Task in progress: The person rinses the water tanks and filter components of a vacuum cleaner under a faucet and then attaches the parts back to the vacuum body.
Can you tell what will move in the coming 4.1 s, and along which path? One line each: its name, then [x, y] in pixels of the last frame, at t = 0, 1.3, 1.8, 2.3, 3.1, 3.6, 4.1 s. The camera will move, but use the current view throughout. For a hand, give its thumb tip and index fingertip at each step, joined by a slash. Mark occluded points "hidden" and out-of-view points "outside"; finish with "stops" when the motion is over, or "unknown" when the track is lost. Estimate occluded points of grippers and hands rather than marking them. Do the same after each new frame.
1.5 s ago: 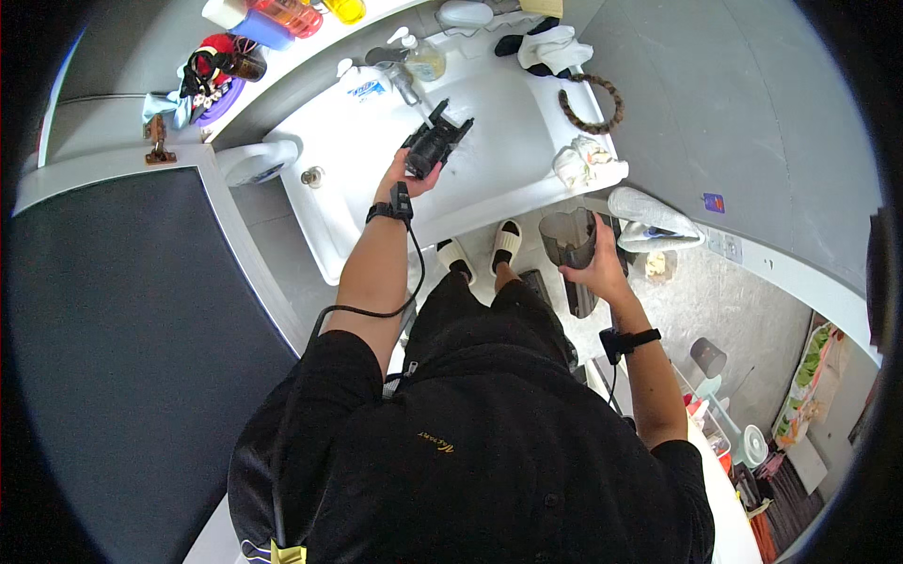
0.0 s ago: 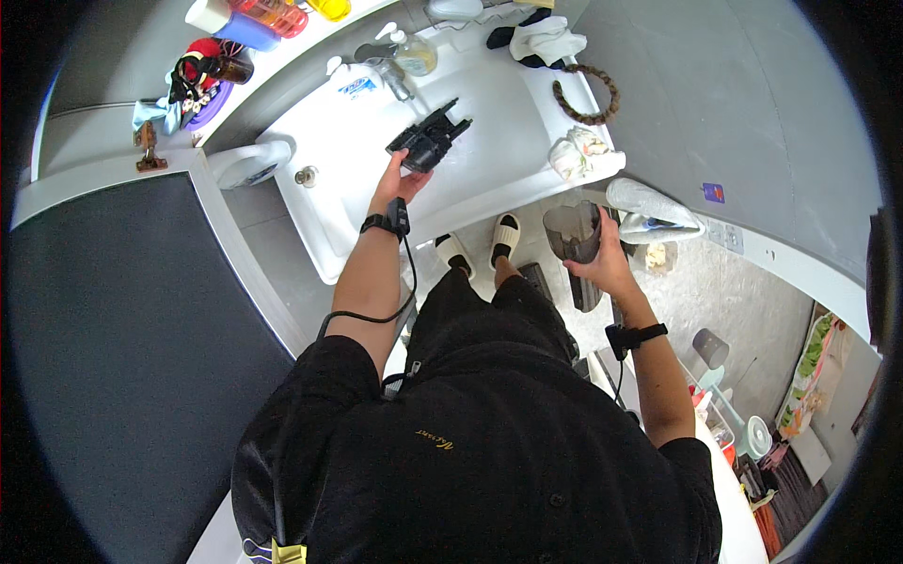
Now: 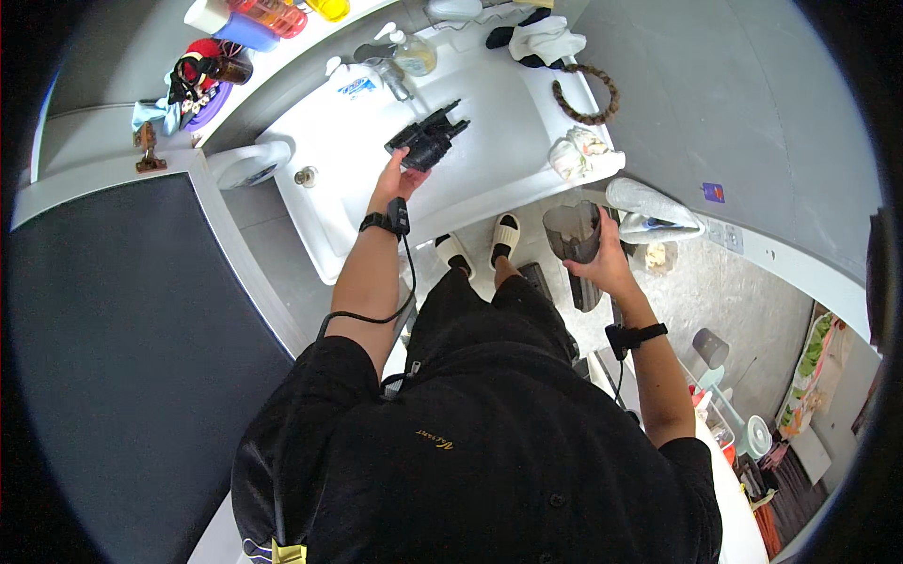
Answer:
black tank lid with filter insert: [427, 138] [437, 132] [412, 143] [434, 132] [362, 177] [357, 184] [361, 189]
translucent gray water tank: [577, 251] [577, 258] [570, 251] [570, 250] [437, 131] [424, 127] [432, 115]
left hand: [406, 148]/[413, 153] [433, 150]/[412, 115] [390, 149]/[399, 152] [405, 142]/[430, 154] [360, 190]/[343, 207] [354, 198]/[337, 214] [359, 200]/[339, 217]
right hand: [571, 263]/[600, 204] [570, 269]/[603, 212] [564, 265]/[595, 205] [563, 265]/[598, 204] [412, 133]/[445, 77] [403, 133]/[428, 75] [406, 130]/[443, 76]

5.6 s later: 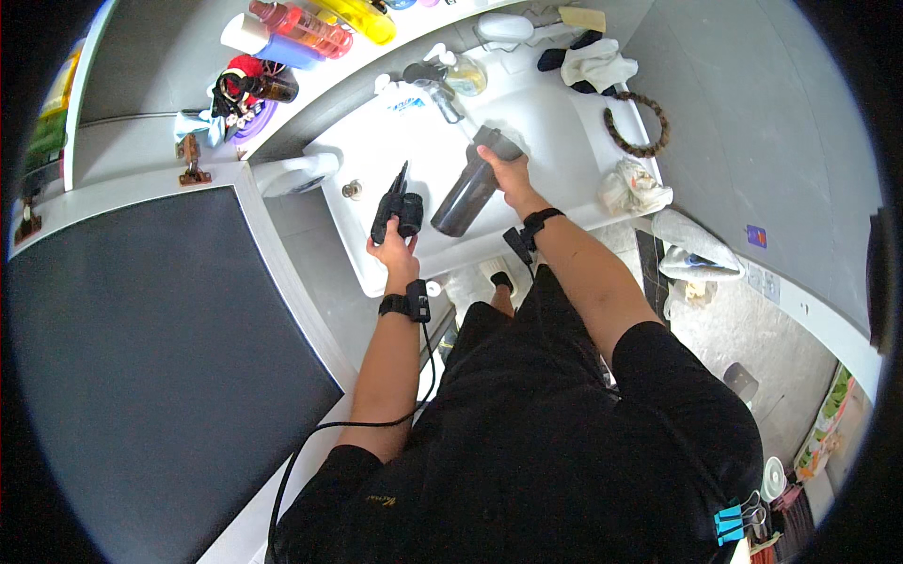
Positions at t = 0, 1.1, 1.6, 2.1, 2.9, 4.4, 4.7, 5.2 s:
black tank lid with filter insert: [398, 210] [396, 210] [422, 157] [437, 140] [394, 230] [454, 322] [473, 342] [461, 305]
translucent gray water tank: [474, 183] [521, 173] [520, 185] [511, 182] [455, 160] [509, 270] [513, 306] [474, 294]
upright wet-dry vacuum cleaner: hidden hidden hidden hidden hidden [558, 408] [558, 408] [573, 370]
left hand: [395, 218]/[373, 232] [398, 214]/[365, 224] [426, 173]/[386, 114] [428, 160]/[412, 91] [387, 267]/[337, 156] [471, 334]/[470, 308] [482, 352]/[484, 328] [463, 321]/[461, 300]
right hand: [478, 150]/[503, 146] [558, 128]/[522, 143] [551, 137]/[525, 157] [539, 133]/[521, 145] [491, 213]/[456, 114] [570, 297]/[558, 249] [641, 457]/[678, 426] [666, 459]/[686, 437]

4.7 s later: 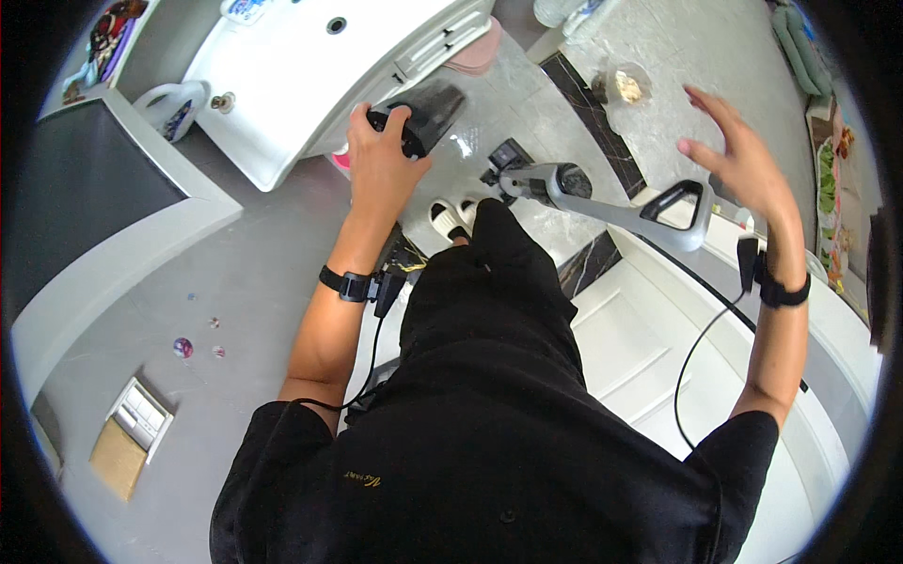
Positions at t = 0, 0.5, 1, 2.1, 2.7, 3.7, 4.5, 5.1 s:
black tank lid with filter insert: [401, 128] [397, 192] [392, 195] [400, 188] stops
translucent gray water tank: [436, 109] [408, 184] [399, 182] [406, 178] stops
upright wet-dry vacuum cleaner: [556, 183] [546, 173] [543, 175] [565, 228] [561, 270] [584, 204] [596, 140] [593, 139]
long black and translucent brush cover: [511, 152] [511, 152] [511, 152] [511, 152] [512, 154] [586, 125] outside outside
left hand: [422, 153]/[407, 112] [408, 212]/[395, 190] [404, 207]/[389, 193] [444, 174]/[435, 157] [508, 176]/[513, 171] [493, 151]/[486, 105] outside outside
right hand: [684, 143]/[689, 90] [709, 182]/[708, 167] [728, 188]/[733, 195] [684, 380]/[686, 351] [683, 435]/[687, 439] [680, 292]/[683, 285] [696, 184]/[698, 186] [695, 188]/[697, 187]

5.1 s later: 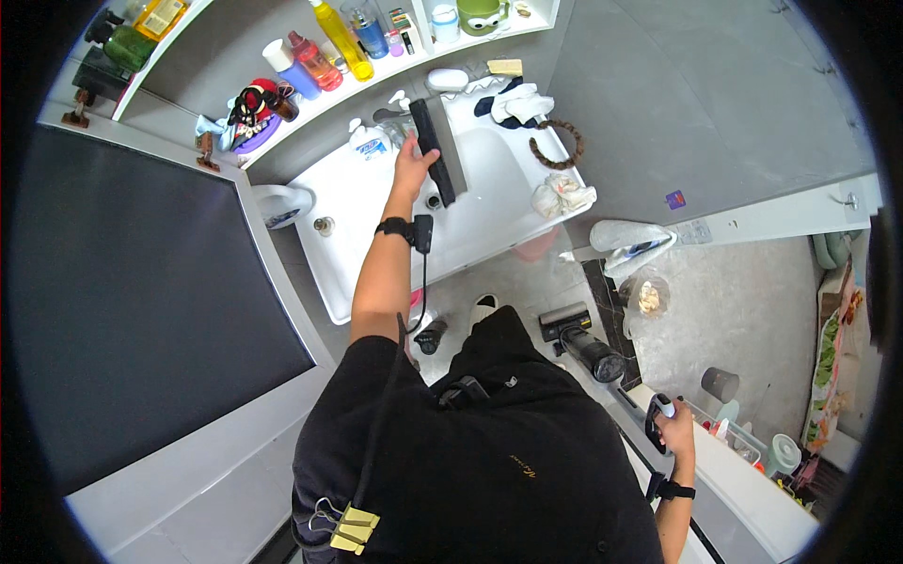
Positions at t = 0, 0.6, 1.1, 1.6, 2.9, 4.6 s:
long black and translucent brush cover: [437, 149] [421, 187] [451, 180] [443, 182] [465, 174] [399, 186]
left hand: [439, 152]/[423, 133] [416, 192]/[412, 196] [446, 185]/[441, 185] [438, 189]/[434, 189] [447, 185]/[454, 180] [408, 200]/[399, 200]
right hand: [659, 416]/[662, 414] [659, 416]/[661, 414] [655, 417]/[657, 414] [656, 415]/[658, 412] [653, 408]/[656, 405] [659, 396]/[663, 393]

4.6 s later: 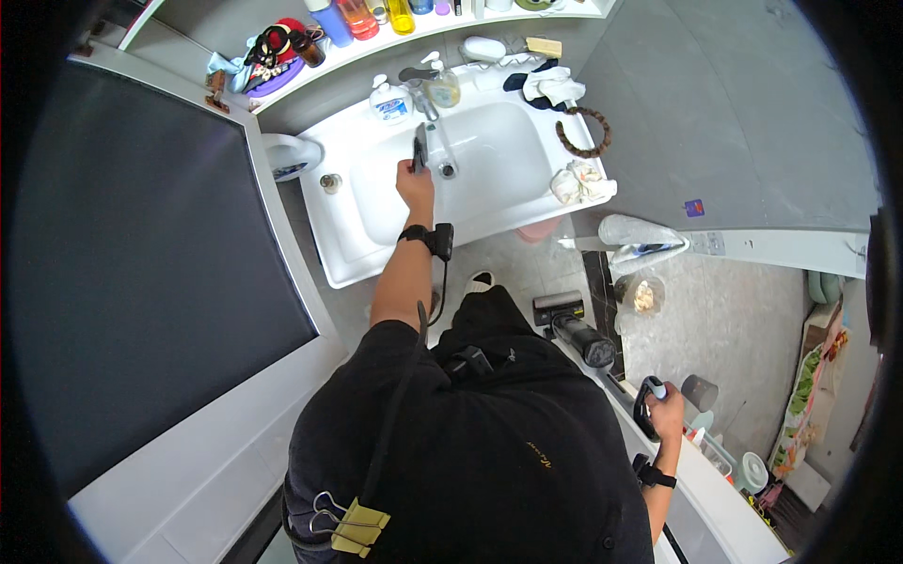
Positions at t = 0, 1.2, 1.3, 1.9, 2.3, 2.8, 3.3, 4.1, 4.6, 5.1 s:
upright wet-dry vacuum cleaner: [587, 343] [582, 353] [582, 353] [590, 351] [589, 334] [599, 333] [612, 358] [518, 408] [502, 418] [501, 422]
long black and translucent brush cover: [419, 149] [414, 180] [405, 184] [356, 214] [347, 219] stops
gray roller brush with red end: [557, 299] [557, 299] [557, 299] [557, 299] [557, 299] [557, 299] [557, 299] [557, 299] [577, 321] [578, 321]
left hand: [424, 165]/[414, 164] [414, 190]/[408, 183] [407, 194]/[401, 189] [359, 203]/[353, 203] [349, 210]/[345, 211] [370, 215]/[357, 209] [442, 218]/[435, 201] [542, 327]/[541, 315] [548, 320]/[551, 307] [550, 309]/[546, 307]
right hand: [652, 396]/[656, 394] [658, 383]/[662, 381] [659, 382]/[662, 380] [655, 385]/[658, 383] [654, 393]/[657, 389] [651, 398]/[656, 392] [636, 450]/[642, 448] [483, 558]/[488, 558] [502, 563]/[508, 560] outside

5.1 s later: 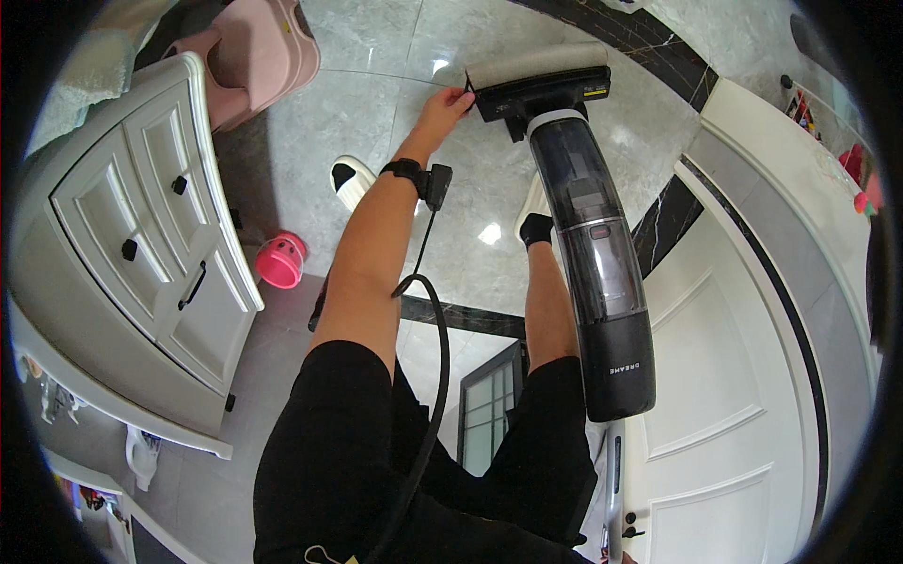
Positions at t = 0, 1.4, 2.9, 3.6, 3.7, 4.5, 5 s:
gray roller brush with red end: [538, 62] hidden [93, 353] [81, 330] [77, 322] [108, 346] [117, 348]
left hand: [470, 96]/[467, 93] [111, 525]/[116, 517] [126, 379]/[141, 374] [110, 358]/[120, 350] [107, 354]/[115, 345] [128, 374]/[137, 365] [135, 376]/[142, 367]

